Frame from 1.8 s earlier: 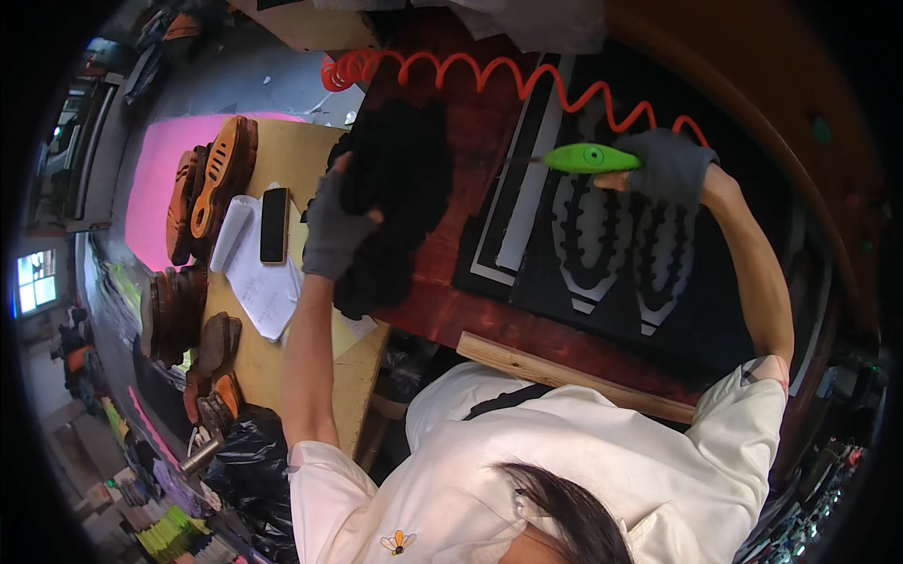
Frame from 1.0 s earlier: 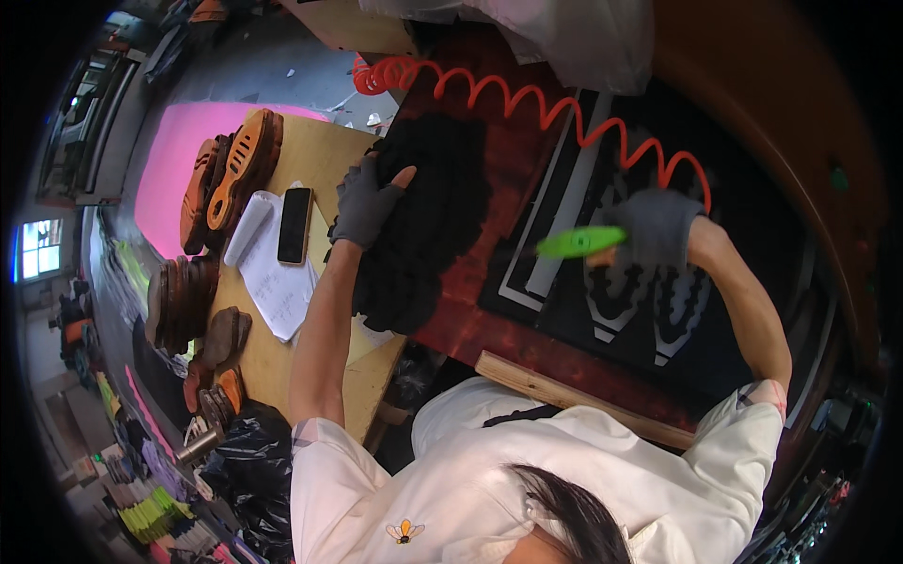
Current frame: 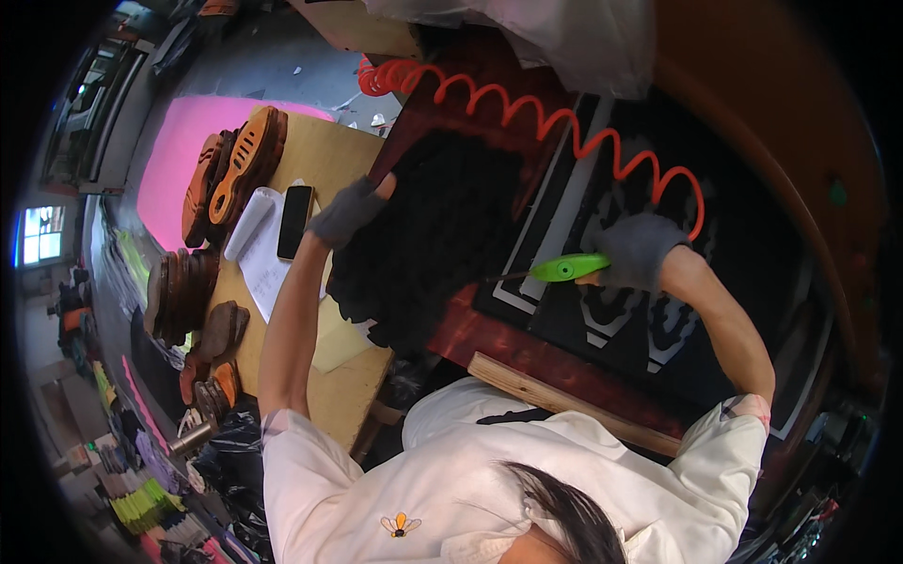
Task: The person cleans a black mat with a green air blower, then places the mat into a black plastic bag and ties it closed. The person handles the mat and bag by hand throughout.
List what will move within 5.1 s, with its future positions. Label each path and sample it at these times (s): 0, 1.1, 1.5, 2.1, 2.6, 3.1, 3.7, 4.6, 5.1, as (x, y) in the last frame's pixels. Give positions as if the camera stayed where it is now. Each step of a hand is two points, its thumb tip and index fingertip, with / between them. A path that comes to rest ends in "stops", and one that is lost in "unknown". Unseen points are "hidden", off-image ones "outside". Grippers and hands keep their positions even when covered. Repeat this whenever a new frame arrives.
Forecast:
green air blower gun: (569, 266) (609, 274) (595, 301) (585, 208) (558, 222) (586, 248) (571, 262) (564, 255) (580, 237)
stack of black mat cutouts: (423, 237) (433, 248) (434, 237) (367, 211) (378, 229) (408, 233) (416, 230) (461, 262) (406, 282)
left hand: (402, 186)/(387, 188) (407, 217)/(380, 189) (465, 292)/(429, 210) (359, 237)/(351, 200) (341, 252)/(349, 214) (456, 264)/(404, 192) (396, 180)/(366, 175) (468, 294)/(412, 235) (399, 280)/(390, 247)
right hand: (595, 281)/(611, 260) (635, 298)/(648, 266) (615, 311)/(637, 283) (599, 223)/(612, 217) (577, 242)/(593, 232) (602, 268)/(617, 247) (592, 287)/(613, 259) (590, 264)/(610, 244) (590, 280)/(608, 252)

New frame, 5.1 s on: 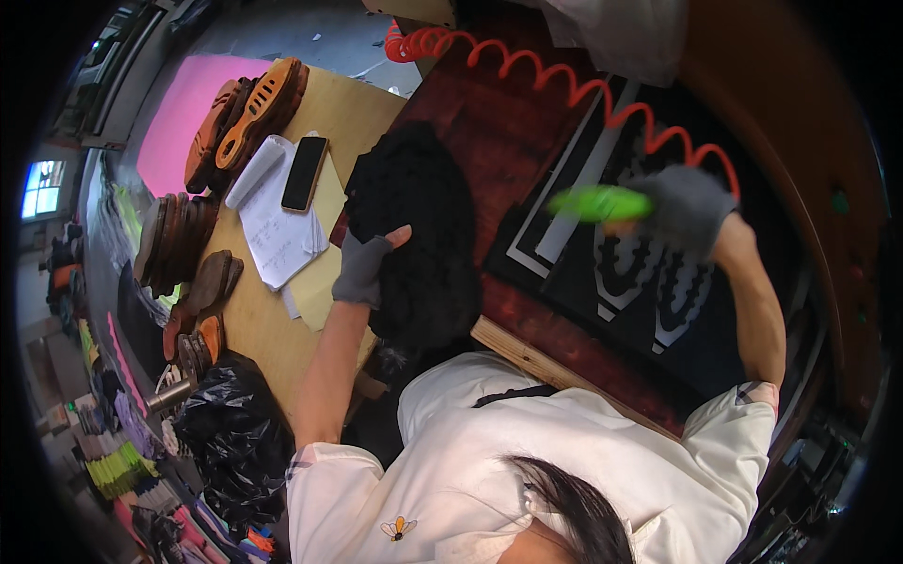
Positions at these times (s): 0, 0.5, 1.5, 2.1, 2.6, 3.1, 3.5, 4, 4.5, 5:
green air blower gun: (601, 204) (527, 155) (601, 213) (563, 268) (281, 287) (268, 289) stops
stack of black mat cutouts: (416, 237) (422, 235) (439, 230) (438, 225) (444, 208) (424, 219) (436, 230) (432, 236) (430, 227) (391, 273)
left hand: (410, 233)/(403, 201) (413, 237)/(394, 205) (432, 236)/(404, 203) (434, 231)/(408, 201) (443, 232)/(402, 203) (428, 233)/(409, 203) (425, 231)/(407, 197) (424, 234)/(408, 197) (384, 215)/(409, 207) (362, 301)/(388, 285)
right hand: (608, 247)/(626, 224) (543, 190)/(574, 180) (614, 234)/(628, 214) (581, 273)/(600, 232) (300, 283)/(289, 259) (414, 290)/(419, 269) (474, 300)/(496, 278) (467, 154)/(450, 119) (460, 210)/(490, 169) (402, 270)/(424, 215)

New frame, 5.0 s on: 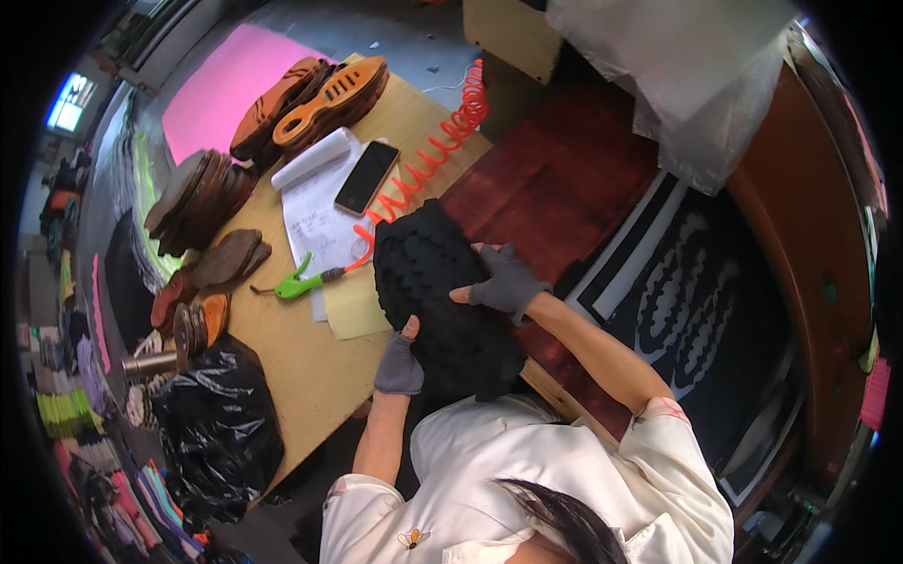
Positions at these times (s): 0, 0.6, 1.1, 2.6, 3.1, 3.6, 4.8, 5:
stack of black mat cutouts: (440, 299) (383, 345) (371, 384) (302, 378) (296, 372) (199, 388) (213, 452) (209, 460)
black plastic bag: (223, 416) (223, 416) (223, 416) (211, 454) (209, 461) (204, 484) (205, 457) (199, 453)
left hand: (407, 320)/(428, 310) (390, 406)/(399, 360) (382, 415)/(359, 386) (230, 537)/(202, 522) (220, 525)/(184, 510) (208, 532)/(177, 508) (179, 542)/(157, 507) (168, 534)/(147, 500)
right hand: (457, 299)/(481, 251) (421, 361)/(413, 284) (433, 406)/(397, 375) (305, 362)/(273, 375) (322, 348)/(283, 347) (184, 379)/(174, 366) (202, 426)/(192, 444) (194, 426)/(182, 443)

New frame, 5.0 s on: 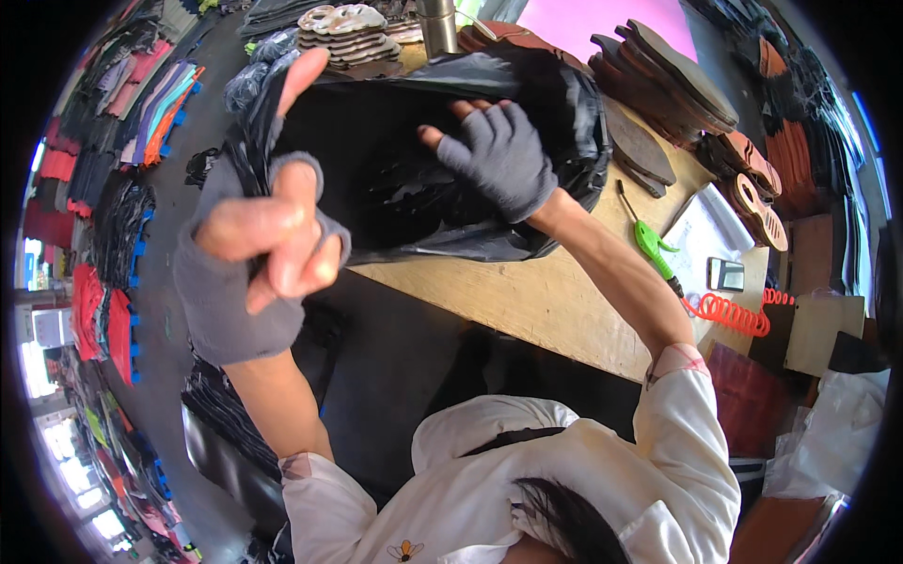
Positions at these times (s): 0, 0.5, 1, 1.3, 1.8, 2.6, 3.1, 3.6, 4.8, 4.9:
stack of black mat cutouts: (416, 190) (470, 175) hidden hidden hidden hidden hidden hidden hidden hidden
black plastic bag: (416, 166) (456, 187) (481, 173) (470, 224) (501, 272) (460, 214) (475, 246) (526, 272) (479, 236) (475, 234)
left hand: (282, 196)/(307, 82) (250, 147)/(276, 95) (254, 92)/(291, 86) (207, 256)/(239, 250) (187, 133)/(221, 144) (677, 269)/(662, 236) (476, 82)/(456, 68) (610, 137)/(598, 126) (455, 263)/(465, 230) (415, 257)/(413, 210)
right hand: (468, 153)/(426, 132) (595, 183)/(580, 145) (634, 171)/(647, 166) (650, 242)/(683, 248) (711, 212)/(754, 255) (644, 229)/(605, 180) (462, 174)/(444, 151) (489, 227)/(472, 222) (457, 241)/(449, 236) (457, 228)/(453, 243)

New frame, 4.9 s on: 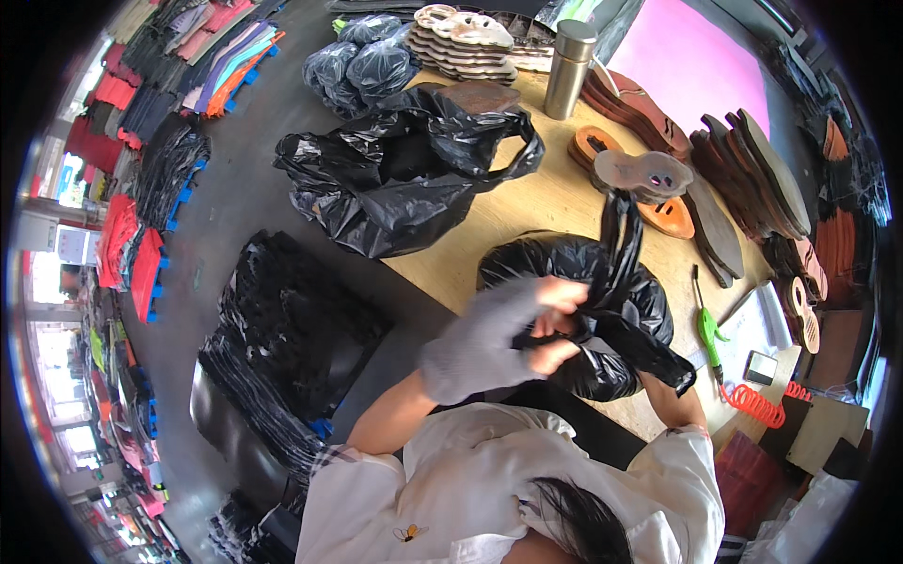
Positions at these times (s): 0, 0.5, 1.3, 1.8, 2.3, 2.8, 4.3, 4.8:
black plastic bag: (586, 310) (586, 304) (599, 298) (598, 305) (608, 306) (633, 316) (622, 312) (614, 307)
black plastic bag: (395, 176) (411, 174) (407, 172) (411, 167) (415, 173) (566, 263) (456, 269) (458, 254)
left hand: (534, 326)/(547, 283) (323, 146)/(327, 150) (518, 210)/(511, 195) (459, 167)/(470, 172) (275, 112)/(274, 82) (580, 110)/(595, 87) (499, 293)/(509, 263) (520, 321)/(532, 285)
right hand: (575, 304)/(558, 310) (627, 284)/(598, 312) (636, 266)/(611, 278) (605, 256)/(593, 253) (627, 261)/(595, 264) (644, 275)/(613, 276) (562, 315)/(587, 245) (540, 304)/(545, 284)

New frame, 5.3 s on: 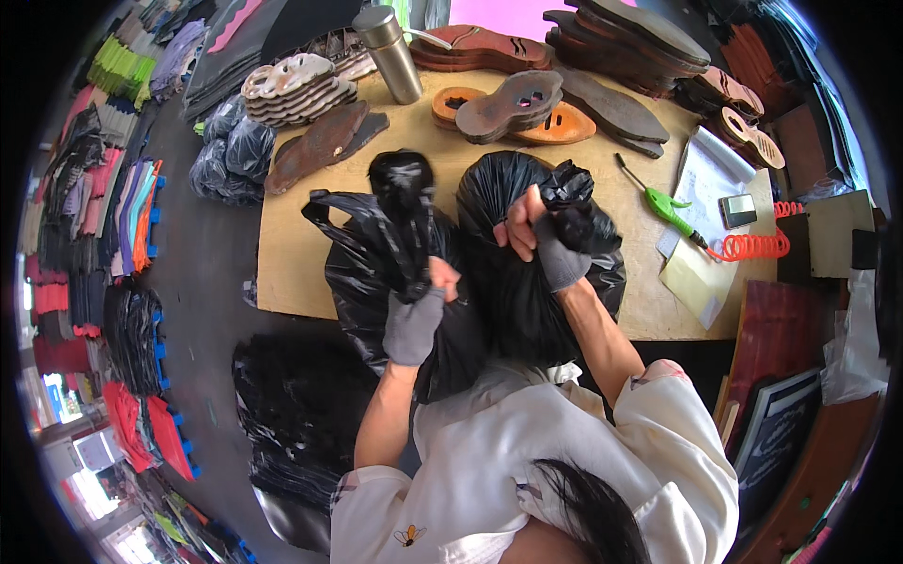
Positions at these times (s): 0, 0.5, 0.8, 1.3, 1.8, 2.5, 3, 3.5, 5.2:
black plastic bag: (536, 254) (551, 244) (550, 243) (546, 272) (529, 242) (535, 268) (539, 265) (548, 261) (547, 262)
black plastic bag: (395, 289) (389, 268) (389, 267) (392, 264) (391, 267) (392, 268) (379, 276) (395, 289) (414, 287)
left hand: (428, 264)/(440, 285) (478, 261)/(467, 251) (469, 308)/(474, 257) (490, 264)/(485, 240) (484, 271)/(491, 238) (432, 264)/(435, 239) (463, 276)/(468, 255) (516, 310)/(493, 316) (471, 281)/(481, 284)
right hand: (539, 185)/(520, 220) (440, 261)/(434, 272) (430, 248)/(405, 212) (486, 295)/(453, 217) (483, 329)/(492, 320) (416, 240)/(434, 234) (440, 214)/(437, 208) (435, 154)/(443, 165) (473, 180)/(473, 169)

